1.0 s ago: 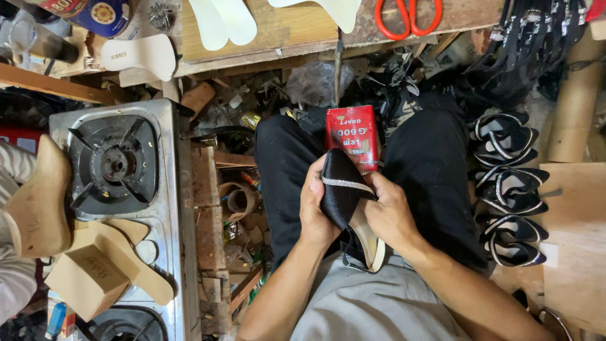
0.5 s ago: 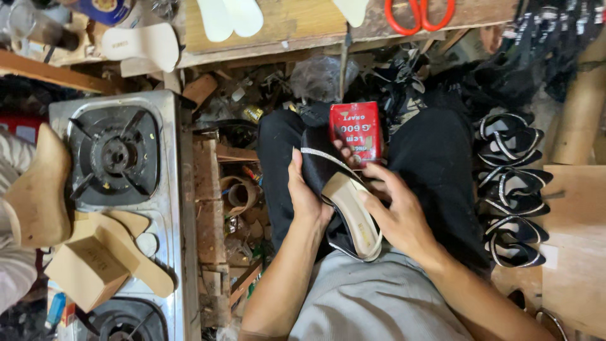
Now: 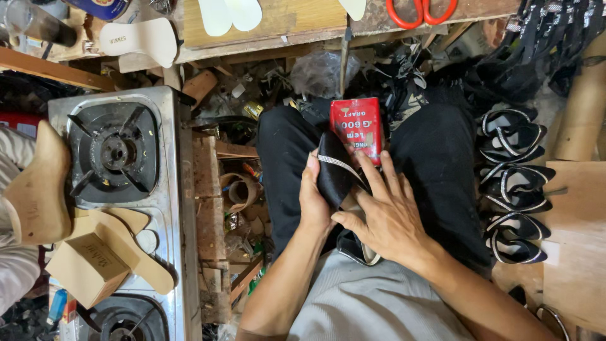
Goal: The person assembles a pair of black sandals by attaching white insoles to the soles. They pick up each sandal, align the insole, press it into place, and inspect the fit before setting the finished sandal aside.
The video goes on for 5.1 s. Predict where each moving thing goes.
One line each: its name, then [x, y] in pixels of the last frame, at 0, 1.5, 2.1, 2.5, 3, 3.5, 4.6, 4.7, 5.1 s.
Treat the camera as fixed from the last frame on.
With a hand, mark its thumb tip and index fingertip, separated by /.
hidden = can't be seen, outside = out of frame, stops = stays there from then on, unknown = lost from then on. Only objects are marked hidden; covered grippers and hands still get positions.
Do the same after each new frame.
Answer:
black sandal with rhinestone strap: [343, 189] [355, 158] [339, 140] outside outside hidden hidden hidden hidden
left hand: [308, 157]/[332, 143] [339, 152]/[343, 139] [330, 133]/[330, 123] [311, 137]/[305, 118] [327, 153]/[323, 140] [317, 135]/[315, 125] [351, 144]/[358, 143] [352, 149]/[359, 150] [327, 144]/[332, 145]
right hand: [338, 218]/[358, 190] [368, 234]/[364, 203] [385, 204]/[380, 177] [569, 69]/[567, 35] unknown

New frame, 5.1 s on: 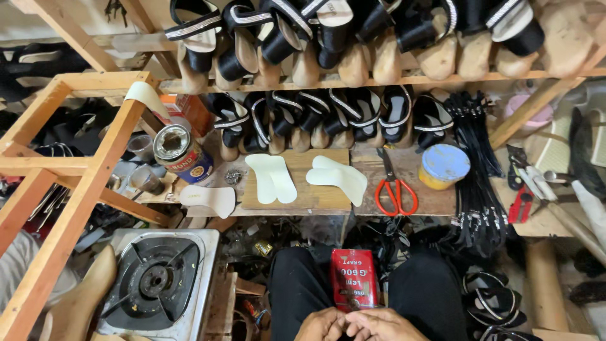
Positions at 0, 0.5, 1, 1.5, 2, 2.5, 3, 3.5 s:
left hand: [341, 320]/[344, 320] [301, 340]/[300, 338] outside outside outside outside outside outside
right hand: [356, 314]/[341, 319] [378, 299]/[369, 297] [377, 297]/[367, 295] [374, 305]/[367, 303] [367, 318]/[360, 314] outside/[357, 336] outside outside

